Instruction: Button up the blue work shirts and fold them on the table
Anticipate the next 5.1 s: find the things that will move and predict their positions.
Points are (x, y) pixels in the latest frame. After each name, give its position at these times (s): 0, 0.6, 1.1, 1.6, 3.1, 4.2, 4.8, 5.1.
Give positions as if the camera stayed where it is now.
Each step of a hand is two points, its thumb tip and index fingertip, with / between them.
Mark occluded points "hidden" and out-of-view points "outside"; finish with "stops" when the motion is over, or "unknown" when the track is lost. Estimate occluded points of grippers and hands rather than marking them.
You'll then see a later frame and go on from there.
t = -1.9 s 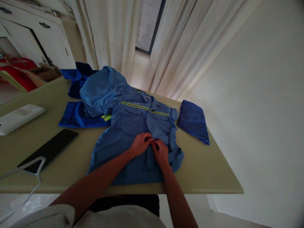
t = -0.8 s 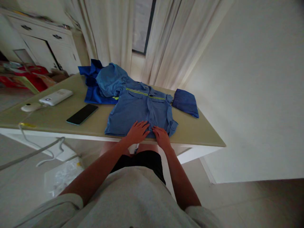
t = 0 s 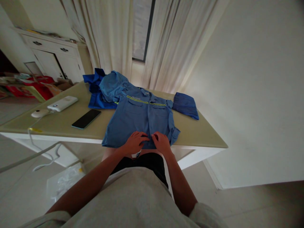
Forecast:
left hand: (143, 141)/(150, 139) (149, 128)/(149, 127) stops
right hand: (152, 134)/(151, 136) (152, 127)/(151, 127) (151, 128)/(150, 127) (153, 126)/(151, 125) (152, 127)/(150, 126) (151, 127)/(151, 126) (151, 127)/(149, 127) (152, 125)/(150, 128)

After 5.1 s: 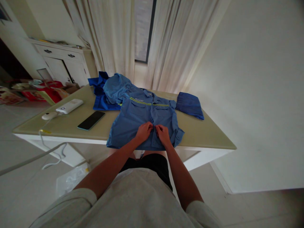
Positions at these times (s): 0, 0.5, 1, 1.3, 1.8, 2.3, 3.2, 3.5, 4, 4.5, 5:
right hand: (156, 126)/(153, 129) (154, 128)/(153, 128) (155, 128)/(155, 129) (154, 128)/(154, 129) (154, 128)/(155, 129) (155, 127)/(154, 128) (151, 125)/(152, 124) (157, 123)/(156, 122) (154, 123)/(154, 124) stops

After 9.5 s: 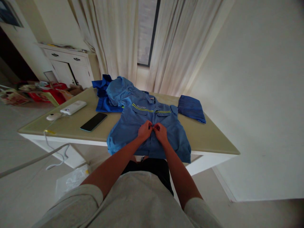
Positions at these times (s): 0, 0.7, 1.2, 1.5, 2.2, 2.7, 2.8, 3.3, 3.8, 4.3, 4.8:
left hand: (151, 127)/(152, 125) (153, 129)/(154, 128) (153, 127)/(154, 129) (153, 113)/(153, 111) (151, 113)/(152, 112) (152, 112)/(152, 113) (152, 112)/(152, 113) (154, 111)/(155, 112) stops
right hand: (153, 127)/(154, 128) (155, 127)/(154, 129) (154, 112)/(155, 111) (159, 111)/(158, 111) (156, 110)/(157, 110) stops

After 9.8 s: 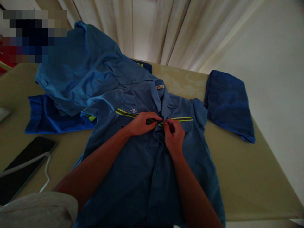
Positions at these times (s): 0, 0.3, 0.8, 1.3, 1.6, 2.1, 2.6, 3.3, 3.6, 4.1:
left hand: (157, 123)/(163, 121) (159, 122)/(162, 121) (158, 121)/(161, 121) (159, 121)/(162, 122) (161, 121)/(163, 121) (160, 121)/(161, 120) (159, 120)/(160, 118) (162, 124)/(167, 122) (162, 125)/(163, 123) (151, 115)/(154, 109)

